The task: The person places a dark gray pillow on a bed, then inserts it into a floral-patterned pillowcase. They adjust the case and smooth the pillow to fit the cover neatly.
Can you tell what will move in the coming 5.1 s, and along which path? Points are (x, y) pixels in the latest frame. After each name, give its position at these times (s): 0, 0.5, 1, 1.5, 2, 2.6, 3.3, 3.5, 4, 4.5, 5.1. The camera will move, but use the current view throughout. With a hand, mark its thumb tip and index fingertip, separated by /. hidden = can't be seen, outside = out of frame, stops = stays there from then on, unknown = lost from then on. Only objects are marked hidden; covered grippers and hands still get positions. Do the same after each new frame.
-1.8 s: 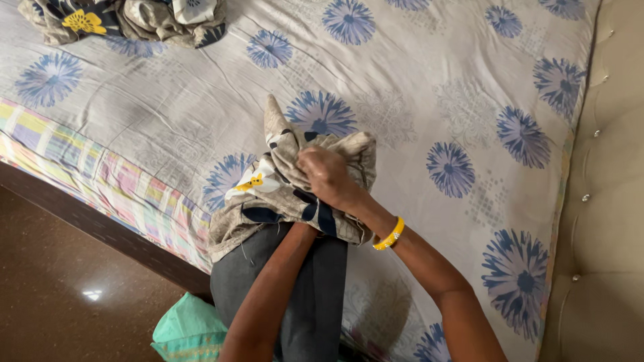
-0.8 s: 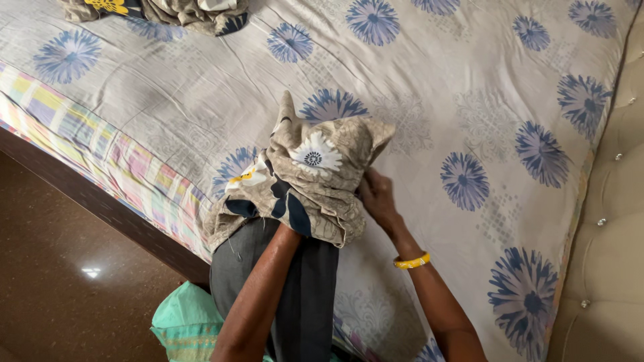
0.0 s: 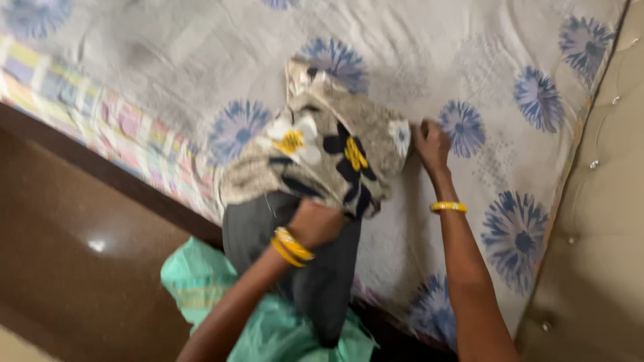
dark gray pillow: (312, 266) (302, 254) (302, 270) (315, 248) (344, 246) (364, 211) (375, 206) (389, 235) (401, 225) (392, 239) (405, 324)
beige floral pillowcase: (317, 151) (328, 143) (327, 152) (339, 147) (328, 126) (347, 103) (339, 105) (349, 130) (351, 113) (338, 129) (388, 163)
left hand: (340, 213)/(344, 201) (256, 174)/(233, 141) (233, 164)/(236, 156) (264, 190)/(242, 162) (280, 220)/(271, 196) (313, 194)/(300, 186) (278, 180)/(287, 176) (301, 204)/(300, 202) (293, 170)/(295, 166) (303, 198)/(305, 189) (426, 301)/(435, 278)
right hand: (415, 122)/(421, 121) (329, 188)/(340, 156) (271, 228)/(271, 209) (383, 187)/(387, 189) (389, 161)/(389, 163) (404, 149)/(409, 152) (444, 184)/(444, 187) (454, 200)/(458, 198) (332, 218)/(326, 203) (322, 166)/(322, 159) (411, 184)/(402, 178)

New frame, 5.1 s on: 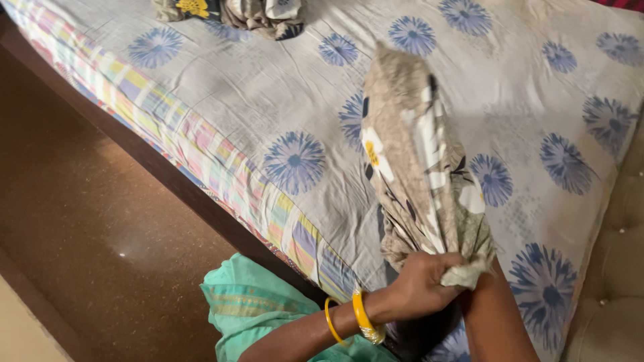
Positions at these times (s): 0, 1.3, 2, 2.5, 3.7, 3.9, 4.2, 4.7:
dark gray pillow: (423, 327) (402, 306) (400, 319) (394, 296) (402, 279) (363, 205) (335, 147) (295, 63)
beige floral pillowcase: (423, 171) (401, 191) (404, 204) (356, 190) (336, 183) (339, 95) (345, 48) (324, 151)
left hand: (452, 276)/(460, 258) (328, 211)/(330, 209) (333, 139)/(333, 135) (322, 181)/(304, 174) (287, 165)/(287, 163) (256, 90)/(265, 77) (253, 85)/(245, 75) (266, 174)/(258, 168)
right hand: (437, 199)/(429, 194) (433, 202)/(422, 197) (438, 209)/(427, 203) (386, 198)/(378, 195) (369, 100)/(376, 112) (398, 55)/(401, 67) (416, 91)/(416, 99) (407, 142)/(398, 150)

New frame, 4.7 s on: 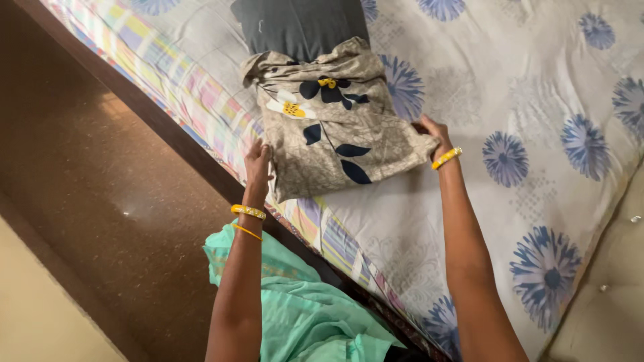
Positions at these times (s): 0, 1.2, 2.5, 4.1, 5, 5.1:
dark gray pillow: (302, 25) (315, 74) (327, 55) hidden (344, 152) (343, 152)
beige floral pillowcase: (332, 126) (381, 177) (371, 169) outside (326, 52) (325, 51)
left hand: (271, 149)/(263, 142) (327, 173)/(306, 160) (313, 105)/(292, 71) outside (297, 129)/(294, 112) (295, 125)/(294, 114)
right hand: (422, 117)/(412, 126) (314, 137)/(318, 119) (395, 88)/(390, 85) (437, 53)/(436, 49) (339, 106)/(344, 86) (329, 110)/(334, 86)

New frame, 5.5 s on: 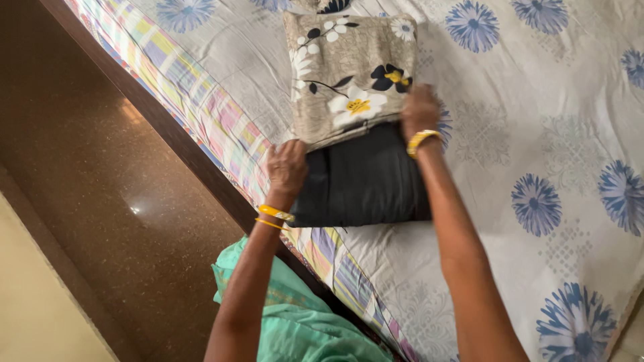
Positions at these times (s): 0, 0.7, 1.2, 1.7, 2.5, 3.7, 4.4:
dark gray pillow: (362, 176) (359, 212) (365, 190) (362, 207) (330, 211) (408, 243) (336, 218)
beige floral pillowcase: (352, 75) (360, 113) (359, 117) (362, 120) (350, 128) (358, 133) (343, 138)
left hand: (300, 156)/(303, 151) (288, 197)/(285, 171) (283, 201)/(281, 183) (294, 202)/(276, 180) (390, 209)/(398, 189) (284, 188)/(287, 187) (262, 183)/(274, 185)
right hand: (408, 103)/(411, 95) (428, 193)/(430, 189) (436, 163)/(435, 157) (431, 202)/(427, 192) (430, 216)/(428, 213) (423, 243)/(423, 241) (295, 223)/(286, 206)

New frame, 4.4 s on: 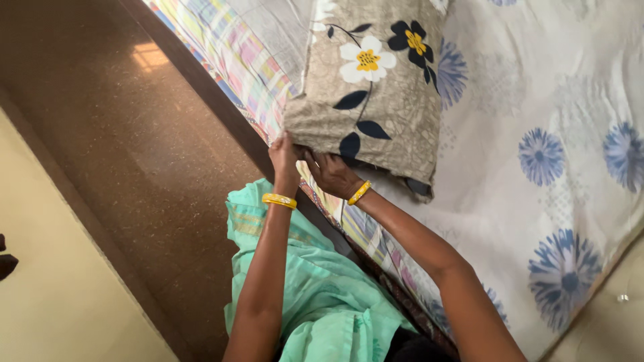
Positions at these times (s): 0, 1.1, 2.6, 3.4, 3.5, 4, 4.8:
dark gray pillow: (357, 166) (319, 146) (343, 155) (349, 174) (350, 174) (357, 175) (368, 176)
beige floral pillowcase: (370, 85) (375, 81) (363, 89) (373, 108) (375, 111) (372, 109) (366, 115)
left hand: (287, 128)/(298, 132) (304, 149)/(289, 144) (284, 165)/(288, 159) (288, 172)/(288, 168) (290, 164)/(289, 161) (277, 163)/(280, 158) (268, 169)/(268, 173)
right hand: (318, 167)/(312, 149) (334, 146)/(334, 136) (322, 186)/(315, 166) (405, 214)/(416, 207) (405, 208)/(414, 206) (422, 175)/(422, 176) (387, 206)/(392, 202)

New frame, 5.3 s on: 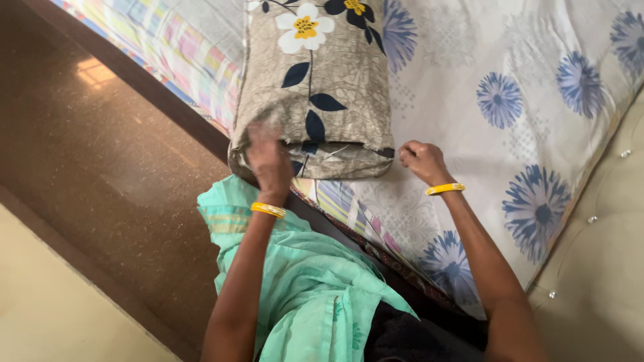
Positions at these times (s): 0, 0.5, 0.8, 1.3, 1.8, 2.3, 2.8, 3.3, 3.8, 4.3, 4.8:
dark gray pillow: (327, 146) (371, 148) (346, 145) (339, 148) (335, 144) (336, 147) (326, 138) (325, 165) hidden hidden hidden
beige floral pillowcase: (314, 80) (315, 79) (315, 75) (312, 70) (306, 72) (314, 72) (309, 66) (305, 83) (305, 79) (299, 72) (296, 71)
left hand: (281, 149)/(279, 130) (345, 166)/(365, 147) (355, 169)/(375, 144) (356, 171)/(371, 145) (290, 148)/(299, 117) (263, 146)/(262, 120) (238, 136)/(243, 123) (228, 159)/(225, 142) (220, 151)/(206, 134) (305, 127)/(281, 85) (311, 140)/(299, 98)
right hand: (399, 152)/(401, 149) (392, 156)/(394, 159) (394, 153)/(399, 155) (385, 148)/(386, 145) (375, 149)/(384, 129) (368, 151)/(378, 126) (387, 120)/(387, 117) (367, 162)/(366, 160) (378, 134)/(376, 133) (335, 111)/(341, 114) (360, 73)/(355, 84)

